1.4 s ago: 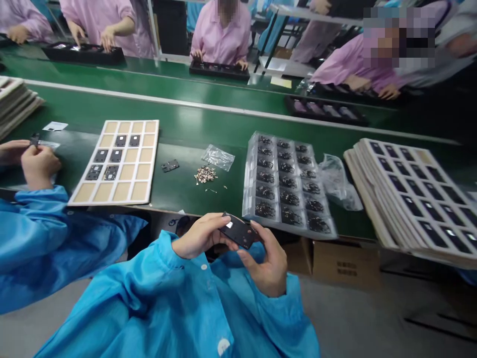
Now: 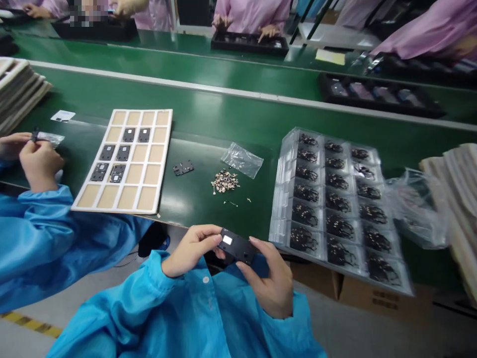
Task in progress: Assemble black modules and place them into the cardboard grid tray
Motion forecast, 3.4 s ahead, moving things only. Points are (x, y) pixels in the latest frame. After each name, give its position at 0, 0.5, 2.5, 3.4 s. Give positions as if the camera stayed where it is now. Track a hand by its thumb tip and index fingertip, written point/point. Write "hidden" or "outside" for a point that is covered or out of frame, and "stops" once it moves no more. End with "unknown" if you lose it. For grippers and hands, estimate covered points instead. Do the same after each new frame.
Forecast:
black rectangular module with white square: (236, 246) (208, 204) (203, 209) (204, 208)
thin small pick tool: (233, 204) (233, 204) (236, 205) (242, 187)
left hand: (225, 237)/(230, 242) (200, 203)/(201, 199) stops
right hand: (239, 258)/(245, 238) (228, 226)/(228, 214) (240, 204)/(241, 206) (243, 188)/(248, 186)

